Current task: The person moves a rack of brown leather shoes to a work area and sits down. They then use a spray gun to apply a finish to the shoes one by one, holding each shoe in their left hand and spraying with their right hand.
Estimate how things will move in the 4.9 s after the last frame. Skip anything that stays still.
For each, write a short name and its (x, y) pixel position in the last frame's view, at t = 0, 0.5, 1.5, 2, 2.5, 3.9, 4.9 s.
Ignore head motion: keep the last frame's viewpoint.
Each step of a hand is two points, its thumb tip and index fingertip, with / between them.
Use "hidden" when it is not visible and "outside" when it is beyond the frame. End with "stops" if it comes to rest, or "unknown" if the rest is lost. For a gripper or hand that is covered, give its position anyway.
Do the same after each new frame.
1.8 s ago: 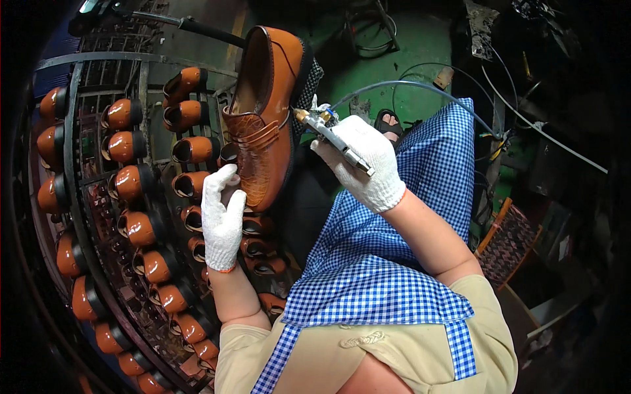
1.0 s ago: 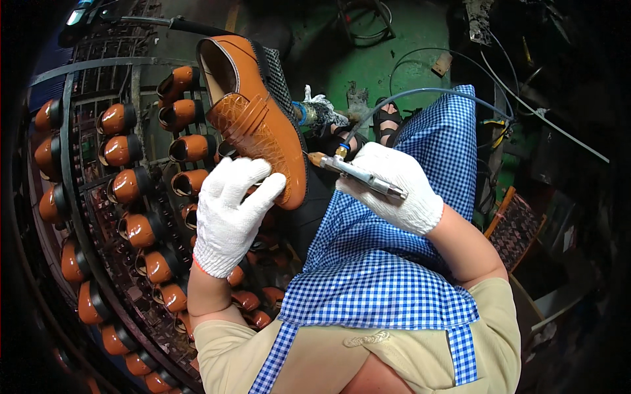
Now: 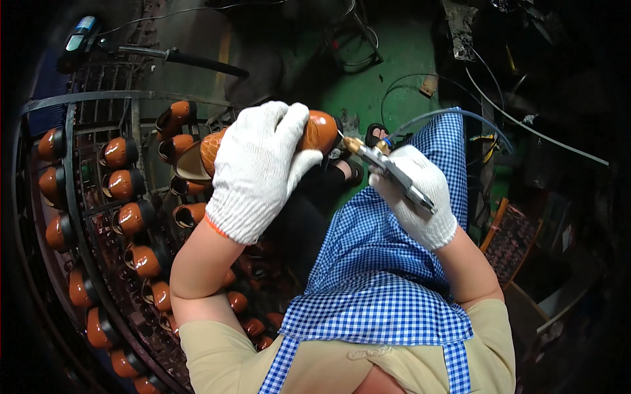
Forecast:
metal spray gun: (390, 171) (319, 117) (312, 190) (321, 206) (363, 123) (357, 105) (335, 121)
brown leather loafer: hidden hidden hidden hidden hidden (279, 268) (242, 126)
black mesh turntable: (275, 145) (281, 159) (280, 139) (277, 147) (277, 147) (284, 135) (291, 122)
left hand: (308, 153)/(300, 109) (266, 80)/(235, 81) (248, 77)/(211, 80) (241, 75)/(207, 81) (273, 220)/(260, 209) (295, 267)/(281, 269) (280, 203)/(263, 206)
right hand: (370, 182)/(378, 171) (302, 128)/(311, 123) (301, 200)/(296, 183) (311, 216)/(318, 202) (353, 134)/(351, 123) (337, 107)/(344, 79) (320, 130)/(328, 115)

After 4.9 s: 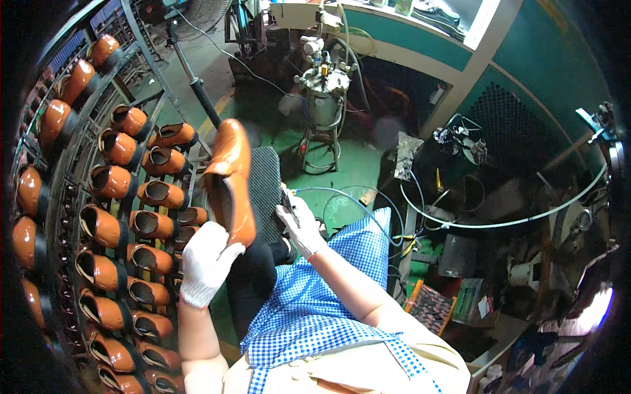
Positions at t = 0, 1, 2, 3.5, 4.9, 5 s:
metal spray gun: (289, 205) (305, 224) (298, 235) (331, 201) (304, 240) (307, 244)
brown leather loafer: (230, 181) (253, 183) (248, 187) (289, 168) (244, 196) (246, 196)
black mesh turntable: (262, 193) (275, 194) (267, 193) (305, 186) (267, 181) (268, 181)
left hand: (239, 252)/(225, 249) (232, 251)/(249, 236) (228, 253)/(244, 238) (294, 165)/(291, 146) (228, 257)/(237, 235) (235, 259)/(246, 236)
right hand: (277, 208)/(284, 199) (296, 230)/(303, 222) (288, 241)/(293, 234) (316, 203)/(321, 202) (292, 244)/(300, 237) (294, 249)/(303, 241)

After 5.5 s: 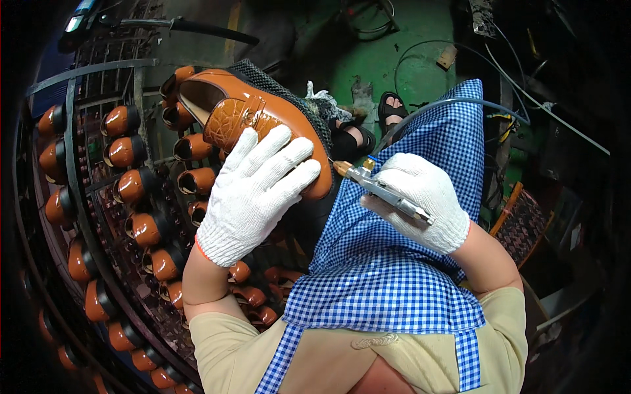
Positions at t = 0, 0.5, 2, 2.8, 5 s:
metal spray gun: (385, 192) (415, 166) (318, 128) (354, 142) (375, 69)
brown leather loafer: (256, 128) (265, 115) (250, 115) (247, 111) hidden
black mesh turntable: (281, 97) (277, 82) (284, 103) (283, 110) (323, 69)
left hand: (286, 199)/(310, 167) (318, 149)/(326, 99) (253, 26)/(223, 38) (220, 39)/(211, 40) (286, 243)/(287, 245)
right hand: (362, 205)/(376, 191) (391, 173)/(400, 163) (297, 136)/(305, 120) (335, 152)/(340, 138) (349, 74)/(358, 50)

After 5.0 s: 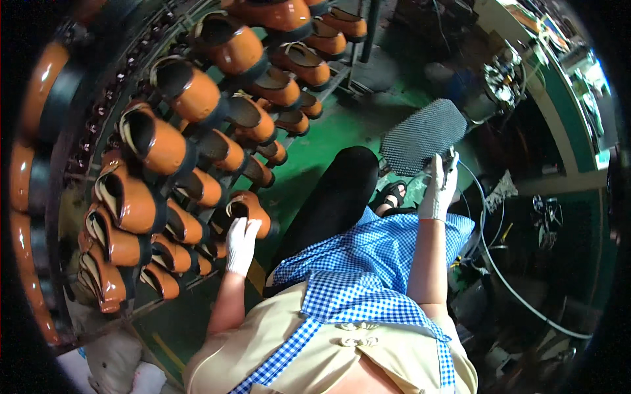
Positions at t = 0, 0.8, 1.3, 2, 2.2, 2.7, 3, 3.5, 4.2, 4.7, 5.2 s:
metal spray gun: (448, 167) (433, 170) (422, 187) (425, 202) (422, 203) (424, 227) (440, 233) (476, 179) (444, 162) (422, 182) (421, 208)
brown leather loafer: (249, 212) (408, 116) (408, 114) (409, 115) (408, 117) (420, 122) (430, 125) (450, 126) (414, 117) stops
black mesh turntable: (423, 138) (416, 135) (416, 132) (416, 126) (415, 128) (420, 128) (429, 125) (439, 150) (444, 130) (444, 130) (443, 122)
left hand: (257, 221)/(252, 223) (387, 179)/(387, 164) (357, 170)/(393, 164) (356, 170)/(391, 168) (358, 168)/(391, 166) (386, 168)/(415, 167) (406, 168)/(454, 168) (480, 122)/(474, 108) (464, 81)/(447, 54) (324, 140)/(339, 111) (355, 174)/(392, 168)
right hand: (436, 156)/(447, 149) (420, 169)/(429, 163) (412, 187)/(418, 187) (415, 200)/(419, 194) (410, 201)/(414, 197) (411, 225)/(417, 223) (428, 227)/(433, 227) (468, 171)/(466, 173) (436, 155)/(439, 156) (412, 175)/(421, 169) (411, 203)/(416, 206)

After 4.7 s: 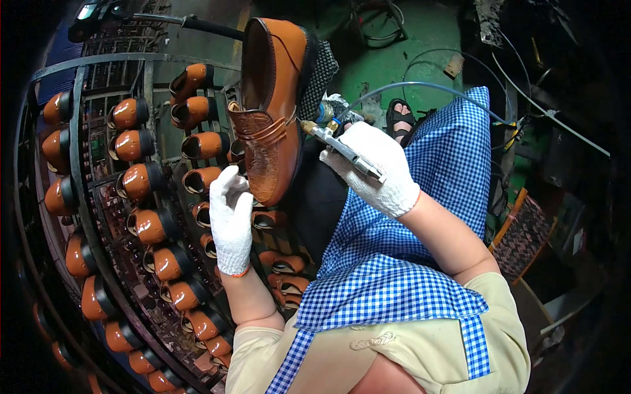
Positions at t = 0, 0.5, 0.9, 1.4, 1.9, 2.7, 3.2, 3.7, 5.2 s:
metal spray gun: (343, 150) (368, 172) (393, 195) (424, 166) (360, 74) (337, 146) (342, 175) (382, 108) (380, 63)
black mesh turntable: (317, 79) (297, 79) (294, 80) (305, 89) (316, 98) (304, 92) (300, 100) (300, 100) (298, 87)
left hand: (247, 197)/(232, 169) (279, 207)/(291, 182) (295, 195)/(324, 163) (334, 142)/(340, 88) (308, 33)/(272, 33) (267, 28)/(231, 37) (263, 28)/(228, 37) (274, 196)/(263, 182) (295, 210)/(280, 209)
right hand: (325, 156)/(329, 141) (349, 183)/(362, 175) (373, 206)/(385, 197) (401, 173)/(412, 165) (341, 84)/(351, 81) (318, 154)/(323, 137) (326, 181)/(337, 167) (369, 119)/(371, 105) (353, 70)/(363, 43)

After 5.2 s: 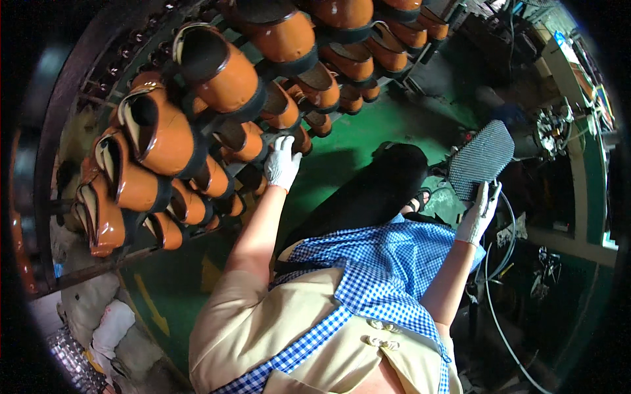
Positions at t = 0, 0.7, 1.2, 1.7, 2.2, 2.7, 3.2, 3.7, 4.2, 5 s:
metal spray gun: (489, 197) (473, 193) (465, 188) (440, 188) (464, 229) (461, 223) (457, 246) (482, 253) (511, 218) (490, 207)
brown leather loafer: (293, 141) (331, 161) (490, 147) (492, 148) (490, 147) (489, 147) (502, 166) (522, 184) (511, 182) (498, 158)
black mesh turntable: (480, 161) (477, 159) (485, 163) (496, 179) (487, 168) (483, 163) (494, 178) (515, 197) (503, 195) (510, 175)
left hand: (297, 155)/(288, 140) (321, 206)/(308, 199) (451, 195)/(456, 178) (438, 185)/(471, 191) (432, 175)/(466, 187) (433, 173)/(461, 183) (461, 192)/(485, 201) (496, 206)/(523, 212) (532, 177)/(531, 158) (509, 118)/(499, 94)
right hand: (484, 184)/(493, 178) (468, 181)/(471, 175) (456, 175)/(460, 178) (434, 191)/(444, 193) (459, 225)/(464, 223) (458, 218)/(459, 216) (454, 241)/(455, 241) (479, 245)/(483, 243) (510, 211)/(507, 209) (488, 199)/(491, 195)

